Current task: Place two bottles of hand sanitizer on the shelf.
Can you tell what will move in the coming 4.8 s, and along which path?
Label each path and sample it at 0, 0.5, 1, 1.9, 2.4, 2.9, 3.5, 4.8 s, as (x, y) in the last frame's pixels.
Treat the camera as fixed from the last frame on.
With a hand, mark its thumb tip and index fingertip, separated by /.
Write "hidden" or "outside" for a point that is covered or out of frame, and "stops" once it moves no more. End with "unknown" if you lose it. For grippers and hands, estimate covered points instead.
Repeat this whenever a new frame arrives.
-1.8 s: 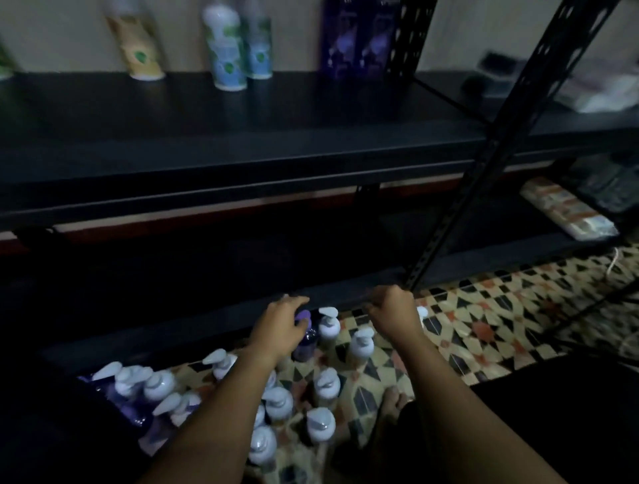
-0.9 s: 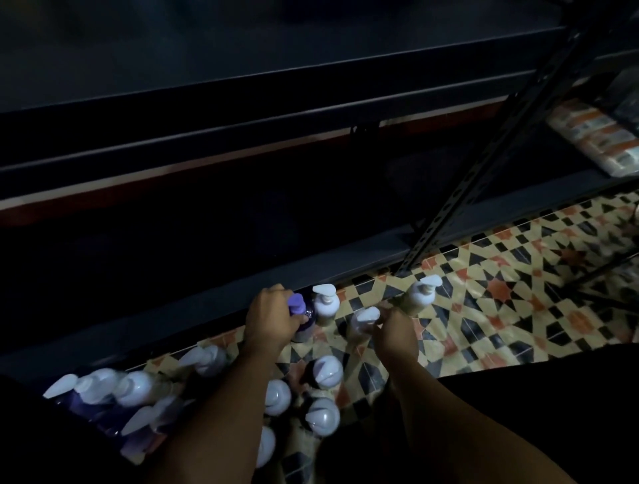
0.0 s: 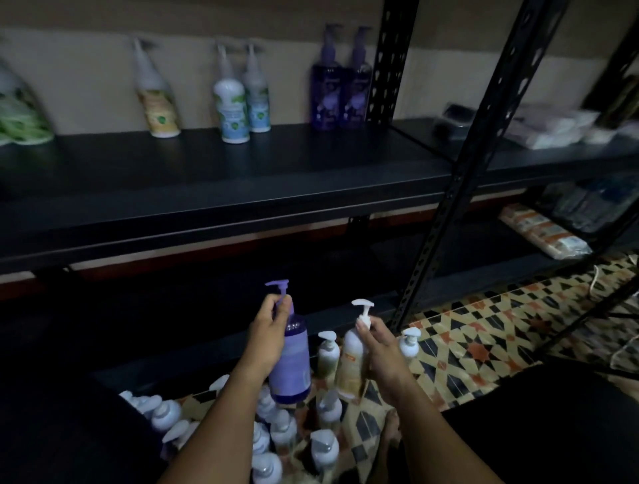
purple pump bottle: (290, 354) (287, 384) (290, 370) (283, 368) (275, 373) (278, 365) (309, 302) (358, 108)
white pump bottle with yellow label: (352, 359) (346, 381) (343, 370) (340, 359) (341, 353) (339, 347) (366, 277) (407, 116)
left hand: (287, 296)/(292, 314) (318, 366)/(297, 339) (302, 331)/(295, 328) (287, 330)/(281, 319) (290, 327)/(281, 319) (276, 323)/(283, 317) (309, 267)/(311, 257) (367, 89)/(344, 76)
right hand: (357, 321)/(350, 323) (321, 358)/(334, 348) (326, 348)/(340, 334) (328, 346)/(347, 330) (318, 347)/(340, 317) (322, 350)/(340, 329) (350, 276)/(364, 254) (388, 121)/(399, 113)

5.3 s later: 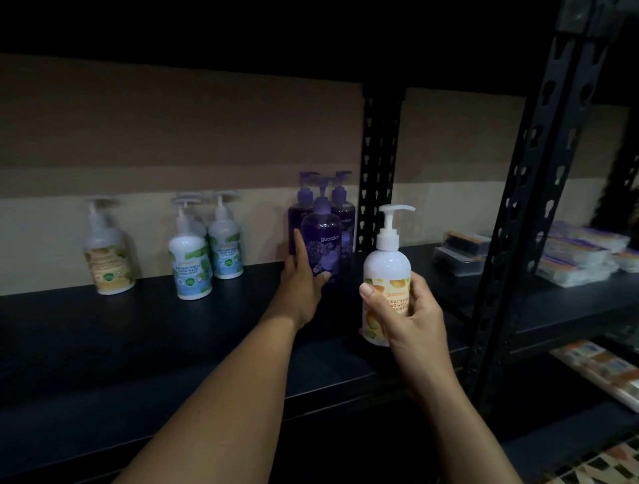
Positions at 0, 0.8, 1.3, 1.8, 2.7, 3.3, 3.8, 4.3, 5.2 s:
white pump bottle with yellow label: (385, 289) (385, 290) (385, 291) (385, 291) (236, 329) (208, 323) (93, 301) (62, 273) (70, 261)
left hand: (326, 272)/(296, 228) (317, 270)/(293, 232) (320, 268)/(299, 246) (318, 272)/(303, 257) (190, 385)/(209, 349) (74, 395)/(106, 352) outside outside outside/(6, 314)
right hand: (366, 289)/(378, 273) (366, 294)/(377, 272) (365, 295)/(376, 273) (366, 295)/(378, 273) (190, 350)/(230, 309) (174, 364)/(212, 297) (54, 329)/(86, 271) (24, 285)/(69, 239) (45, 272)/(67, 226)

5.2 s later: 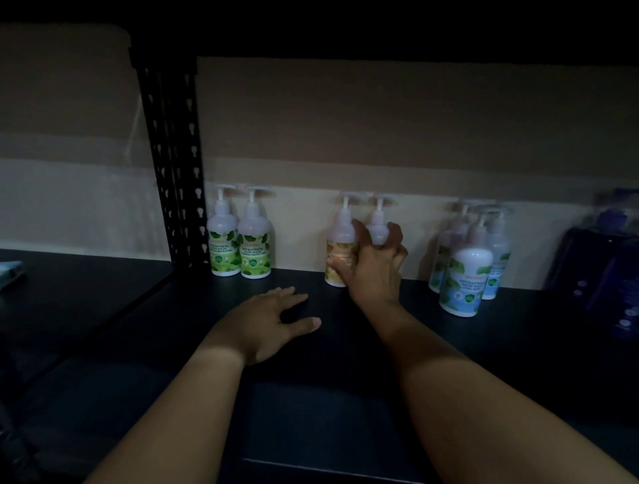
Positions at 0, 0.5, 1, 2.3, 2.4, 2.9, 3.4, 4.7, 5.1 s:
left hand: (320, 320)/(310, 290) (320, 321)/(310, 291) (320, 320)/(310, 291) outside outside outside outside outside outside
right hand: (332, 258)/(355, 219) (337, 267)/(377, 213) (360, 275)/(390, 233) outside outside outside outside outside outside

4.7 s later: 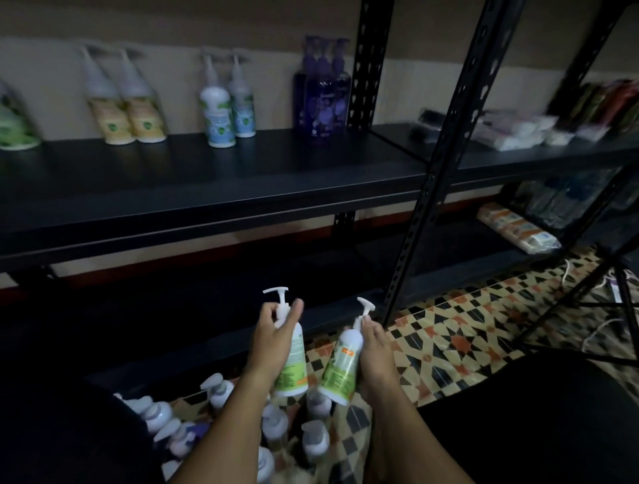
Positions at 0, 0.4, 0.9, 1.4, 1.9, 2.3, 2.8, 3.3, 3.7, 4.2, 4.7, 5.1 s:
white pump bottle with green label: (290, 354) (277, 365) (271, 354) (269, 353) (270, 351) (271, 356) (271, 347) (268, 336) (229, 306) (58, 231) outside outside
white pump bottle with green label: (343, 362) (328, 371) (318, 359) (320, 358) (315, 353) (321, 352) (322, 344) (324, 330) (293, 307) (150, 219) (10, 155) outside
left hand: (298, 302)/(289, 318) (301, 345)/(270, 331) (295, 328)/(282, 326) (291, 322)/(277, 328) (285, 328)/(276, 321) (277, 322)/(281, 324) (285, 328)/(274, 311) (293, 327)/(272, 303) (254, 300)/(228, 274) (106, 221)/(52, 190) outside outside
right hand: (363, 317)/(351, 331) (304, 337)/(327, 333) (306, 331)/(314, 330) (295, 335)/(310, 337) (310, 322)/(306, 326) (297, 335)/(313, 329) (306, 330)/(327, 315) (299, 331)/(326, 299) (269, 315)/(291, 287) (113, 242)/(151, 197) outside/(25, 128) outside

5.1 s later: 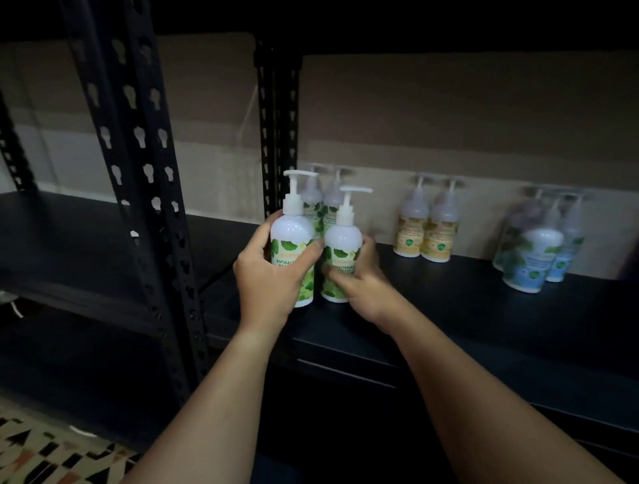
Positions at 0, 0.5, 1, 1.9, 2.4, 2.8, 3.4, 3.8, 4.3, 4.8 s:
white pump bottle with green label: (293, 251) (280, 240) (283, 240) (284, 241) (289, 243) (290, 247) (297, 228) (299, 219) stops
white pump bottle with green label: (340, 255) (329, 223) stops
left hand: (320, 242)/(294, 217) (305, 227)/(275, 208) (307, 230)/(280, 211) (308, 230)/(280, 210) (313, 235)/(291, 212) (314, 239)/(292, 219) (316, 237)/(297, 214) (315, 235)/(296, 217) (316, 237)/(296, 210) (310, 237)/(290, 209)
right hand: (321, 264)/(350, 234) (315, 237)/(340, 222) (313, 243)/(339, 228) (316, 249)/(337, 233) (326, 266)/(337, 250) (325, 278)/(333, 268) (323, 279)/(332, 268) (324, 277)/(333, 264) (322, 278)/(332, 270) (323, 277)/(332, 270)

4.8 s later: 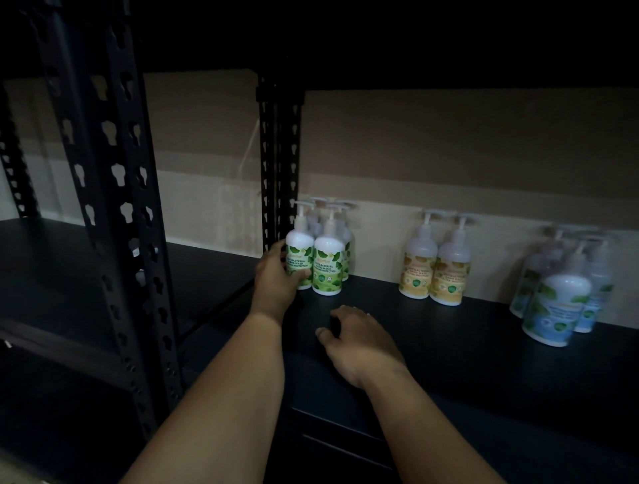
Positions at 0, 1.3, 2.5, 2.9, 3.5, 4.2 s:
left hand: (308, 275)/(288, 244) (386, 353)/(375, 334) outside outside outside outside
right hand: (320, 324)/(331, 314) (388, 401)/(399, 413) outside outside outside outside

